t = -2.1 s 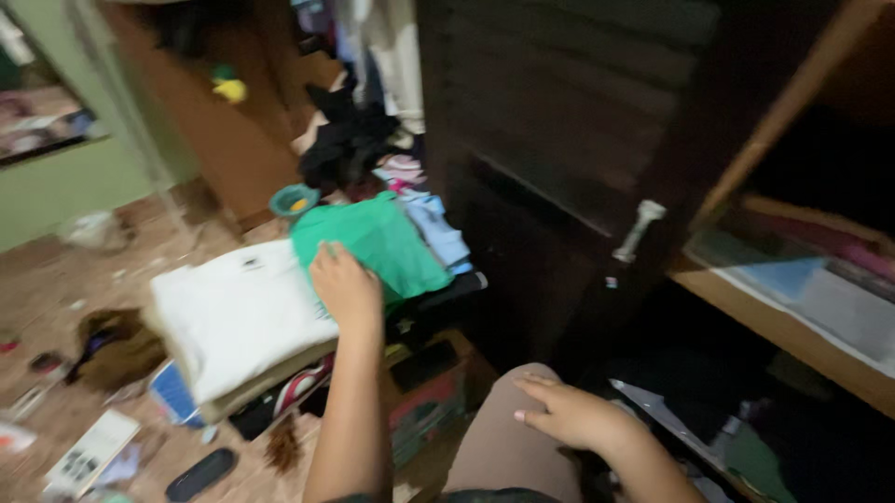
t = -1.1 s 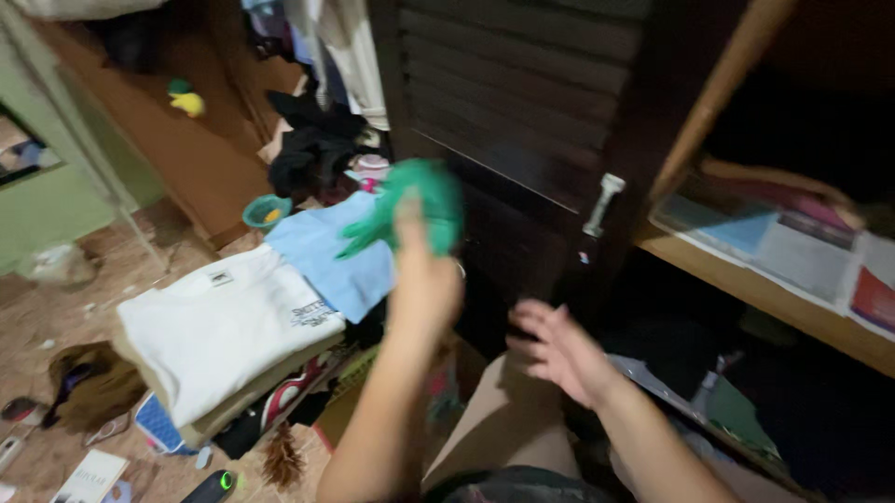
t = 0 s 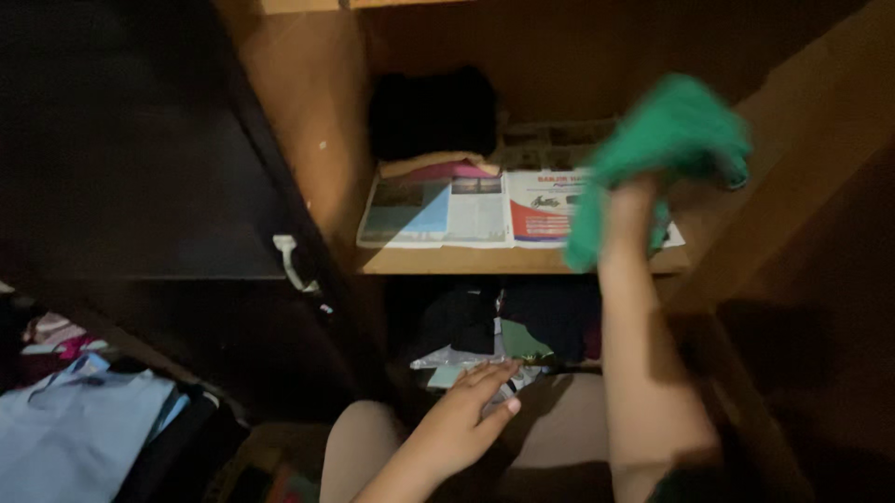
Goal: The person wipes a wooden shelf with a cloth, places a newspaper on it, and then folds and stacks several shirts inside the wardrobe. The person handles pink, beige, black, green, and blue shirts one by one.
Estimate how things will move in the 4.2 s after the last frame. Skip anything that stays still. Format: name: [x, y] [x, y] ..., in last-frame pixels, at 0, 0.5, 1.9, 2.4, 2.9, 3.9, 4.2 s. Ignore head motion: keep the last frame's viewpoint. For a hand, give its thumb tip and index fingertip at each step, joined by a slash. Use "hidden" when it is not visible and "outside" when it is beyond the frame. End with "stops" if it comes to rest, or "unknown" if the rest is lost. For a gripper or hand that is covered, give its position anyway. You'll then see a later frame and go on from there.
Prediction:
green shirt: [663, 147] [567, 192] [567, 136] [558, 137] [556, 144] stops
pale blue shirt: [77, 440] [77, 440] [77, 440] [77, 440] [77, 440] [79, 457] [71, 464]
left hand: [514, 405]/[517, 366] [497, 305]/[497, 281] [493, 232]/[476, 205] [491, 233]/[476, 208] [482, 260]/[477, 236] outside outside
right hand: [580, 170]/[610, 146] [524, 228]/[541, 199] [539, 172]/[561, 167] [538, 173]/[575, 145] [553, 241]/[565, 222] [326, 481]/[315, 453] [327, 461]/[319, 444]

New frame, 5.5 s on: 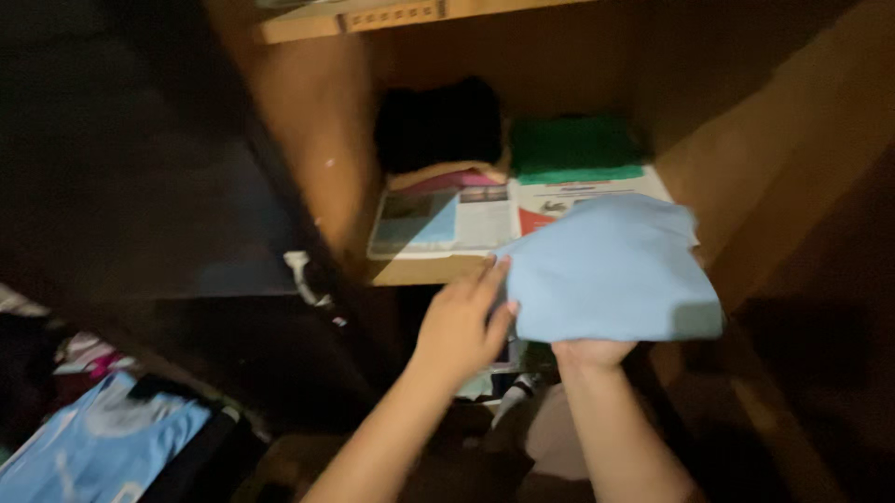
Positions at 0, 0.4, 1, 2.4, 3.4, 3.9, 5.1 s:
pale blue shirt: [613, 272] [709, 245] [576, 126] [585, 122] [579, 135] [586, 145] [586, 145]
bright blue jersey with white print: [105, 447] [105, 447] [105, 447] [105, 447] [105, 447] [105, 447] [163, 420]
left hand: [510, 309]/[498, 265] [499, 238]/[487, 210] [504, 243]/[488, 216] [555, 179]/[541, 176] [527, 273]/[513, 238] [186, 435]/[153, 433] [172, 409]/[170, 385]
right hand: [658, 267]/[621, 225] [669, 226]/[654, 209] [557, 175]/[577, 141] [587, 182]/[594, 165] [566, 182]/[595, 168] [329, 472]/[308, 435] [320, 404]/[276, 477]

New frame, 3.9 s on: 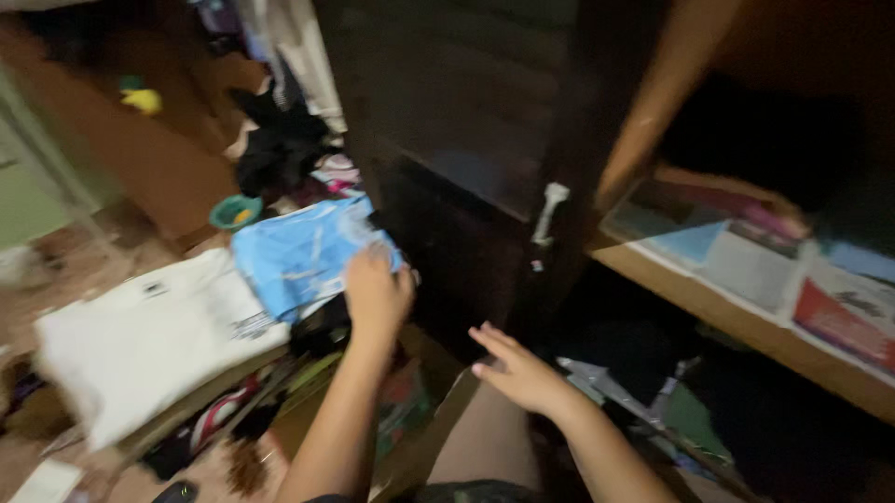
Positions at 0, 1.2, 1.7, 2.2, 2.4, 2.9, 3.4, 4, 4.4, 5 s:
bright blue jersey with white print: [310, 254] [425, 245] [611, 322] [809, 349] outside outside outside outside outside outside
left hand: [403, 267]/[387, 250] [412, 244]/[415, 225] [615, 329]/[588, 285] [792, 315]/[761, 245] outside [869, 264]/[860, 220] [871, 265]/[876, 255] [864, 278]/[857, 248] [843, 318]/[838, 282] [670, 362]/[677, 356]
right hand: [475, 369]/[471, 330] [508, 316]/[442, 341] [689, 362]/[713, 325] outside outside outside outside [871, 280]/outside [874, 281]/outside [725, 348]/[790, 326]

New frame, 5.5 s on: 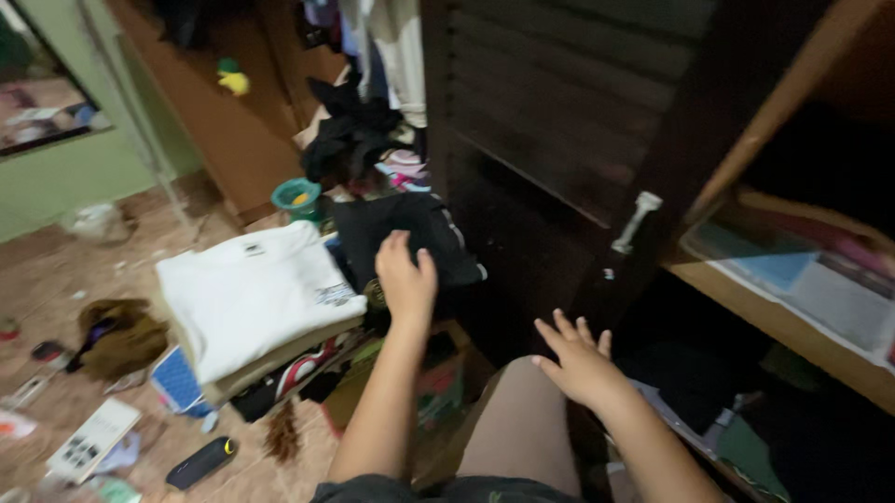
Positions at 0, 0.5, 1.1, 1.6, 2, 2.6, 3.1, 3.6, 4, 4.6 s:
black shirt with round gold emblem: [403, 238] [412, 247] [512, 260] [666, 333] [805, 386] outside outside outside stops
left hand: [424, 252]/[407, 236] [391, 247]/[362, 251] [559, 258]/[535, 242] [678, 350]/[646, 317] [706, 394]/[687, 373] [820, 345]/[844, 322] outside outside outside outside
right hand: [536, 360]/[540, 321] [516, 379]/[516, 348] [611, 315]/[540, 322] [723, 363]/[733, 327] outside outside outside outside outside outside

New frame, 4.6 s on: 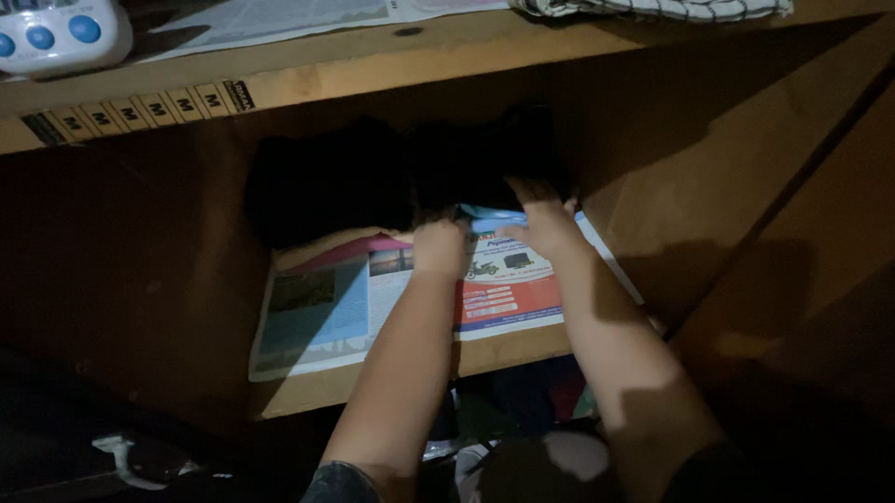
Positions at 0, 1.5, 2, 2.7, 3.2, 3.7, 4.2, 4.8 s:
black shirt with round gold emblem: [485, 163] [487, 173] [486, 178] [438, 259] stops
left hand: [468, 236]/[462, 231] [463, 241]/[474, 194] [477, 241]/[448, 198] [434, 425]/[417, 386] outside outside outside outside
right hand: [507, 225]/[511, 177] [547, 231]/[533, 190] [478, 219]/[484, 187] [451, 220]/[466, 197] outside outside outside outside

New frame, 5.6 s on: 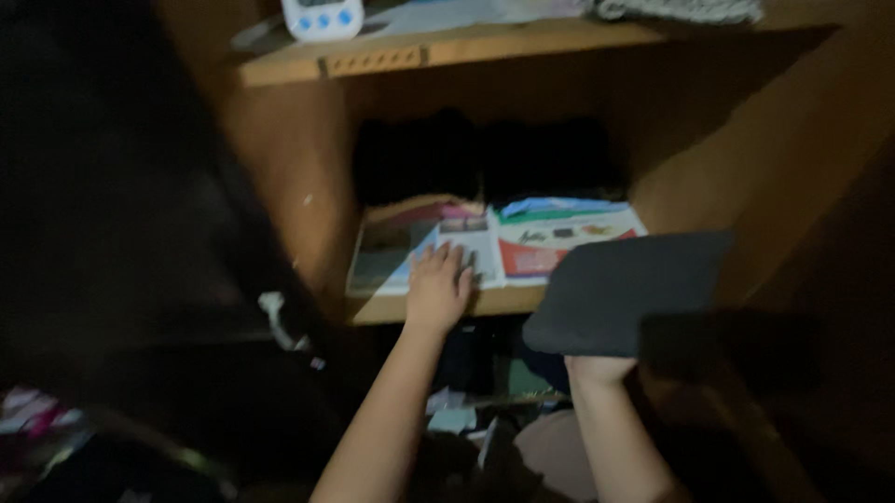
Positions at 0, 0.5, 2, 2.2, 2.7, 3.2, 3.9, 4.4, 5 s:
dark gray shirt: [629, 293] [563, 124] [546, 135] [546, 135] [548, 158] [548, 158] hidden hidden hidden
black shirt with small white logo: outside outside outside outside outside outside outside outside [400, 422]
left hand: [468, 276]/[457, 249] [474, 277]/[453, 250] [475, 272]/[453, 244] [474, 272]/[453, 244] [473, 271]/[453, 245] [470, 387]/[454, 373] outside outside outside/[389, 450]
right hand: [624, 278]/[618, 254] [542, 156]/[558, 124] [519, 186]/[533, 148] [520, 188]/[536, 151] [511, 272]/[518, 248] [481, 454]/[483, 406] outside outside [433, 415]/[405, 415]

